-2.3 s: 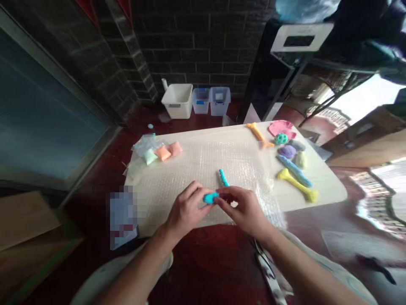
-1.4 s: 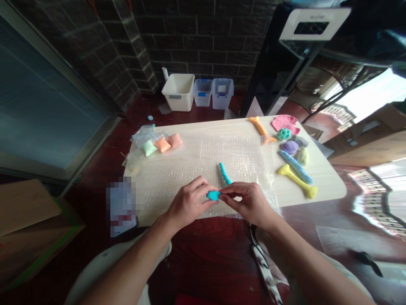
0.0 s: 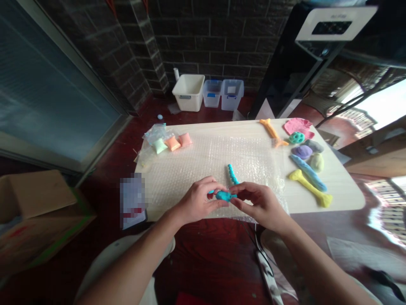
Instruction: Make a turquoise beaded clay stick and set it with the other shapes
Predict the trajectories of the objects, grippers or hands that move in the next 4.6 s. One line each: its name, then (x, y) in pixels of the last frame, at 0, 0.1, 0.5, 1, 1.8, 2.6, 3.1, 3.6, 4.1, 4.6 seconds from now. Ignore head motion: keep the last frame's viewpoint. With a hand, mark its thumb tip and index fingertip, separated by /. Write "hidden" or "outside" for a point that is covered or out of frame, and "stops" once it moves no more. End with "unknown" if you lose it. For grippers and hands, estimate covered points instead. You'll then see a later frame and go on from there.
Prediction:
small turquoise clay lump: (223, 196) (223, 197) (222, 198) (222, 197) (217, 186) (214, 187) (210, 185) (208, 176) (224, 187) (223, 186)
left hand: (229, 204)/(228, 195) (229, 205)/(227, 195) (224, 204)/(224, 198) (223, 202)/(224, 199) (219, 190)/(218, 186) (218, 192)/(214, 189) (210, 190)/(216, 176) (212, 178)/(211, 173) (229, 191)/(231, 183) (227, 192)/(224, 183)
right hand: (231, 200)/(228, 196) (230, 199)/(228, 197) (230, 202)/(230, 204) (226, 198)/(228, 202) (230, 194)/(225, 185) (226, 200)/(216, 187) (230, 189)/(227, 194) (229, 187)/(230, 191) (233, 190)/(233, 187) (231, 192)/(228, 191)

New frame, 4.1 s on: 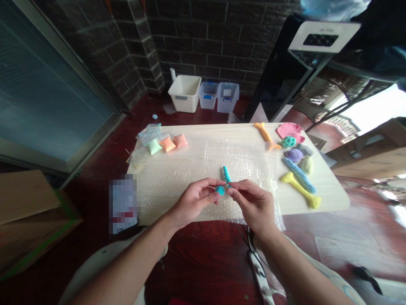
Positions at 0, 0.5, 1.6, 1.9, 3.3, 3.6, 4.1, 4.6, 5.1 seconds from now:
small turquoise clay lump: (220, 190) (219, 189) (221, 193) (221, 192) (224, 192) (222, 197) (223, 198) (223, 199) (221, 196)
left hand: (224, 194)/(227, 186) (223, 195)/(220, 185) (225, 200)/(226, 189) (223, 198)/(225, 189) (222, 193)/(223, 193) (224, 194)/(223, 192) (227, 199)/(224, 200) (225, 194)/(224, 195) (225, 194)/(222, 192)
right hand: (228, 192)/(228, 189) (226, 195)/(223, 193) (225, 197)/(225, 192) (222, 197)/(219, 194) (222, 199)/(220, 199) (222, 196)/(221, 198) (223, 192)/(220, 194) stops

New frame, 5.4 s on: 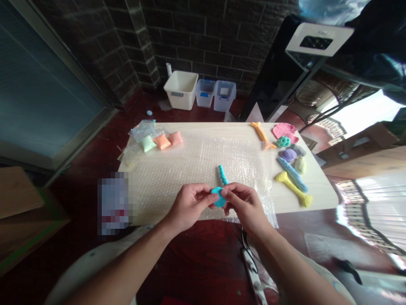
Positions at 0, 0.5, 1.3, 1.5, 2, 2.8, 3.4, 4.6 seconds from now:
small turquoise clay lump: (218, 197) (220, 203) (217, 199) (216, 199) (217, 202) (219, 194) (218, 197) (218, 189)

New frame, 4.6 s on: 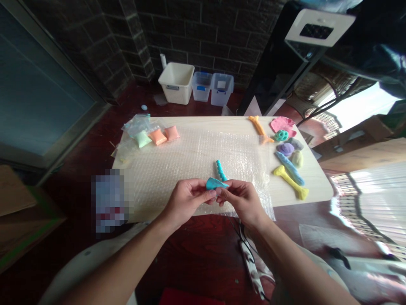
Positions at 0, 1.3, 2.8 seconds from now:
small turquoise clay lump: (216, 184) (213, 188) (218, 200)
left hand: (221, 192)/(220, 191) (214, 184)/(215, 188) (221, 196)/(222, 195)
right hand: (217, 190)/(216, 195) (215, 194)/(217, 185) (212, 205)/(206, 181)

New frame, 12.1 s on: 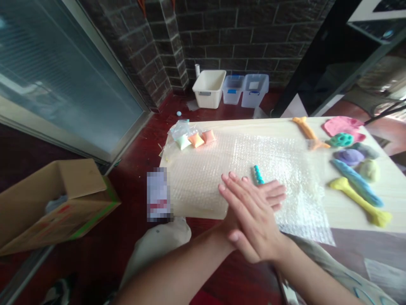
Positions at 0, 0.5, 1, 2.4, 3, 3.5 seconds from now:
small turquoise clay lump: hidden hidden hidden (218, 173) (221, 179) (227, 186)
left hand: (253, 181)/(258, 168) (250, 178)/(268, 173) (256, 183)/(263, 173) (220, 156)/(221, 168) (231, 180)/(233, 177) (236, 191)/(240, 187)
right hand: (233, 230)/(224, 180) (242, 222)/(230, 175) (247, 215)/(241, 167) (282, 173)/(280, 183) (244, 194)/(242, 184) (242, 193)/(237, 190)

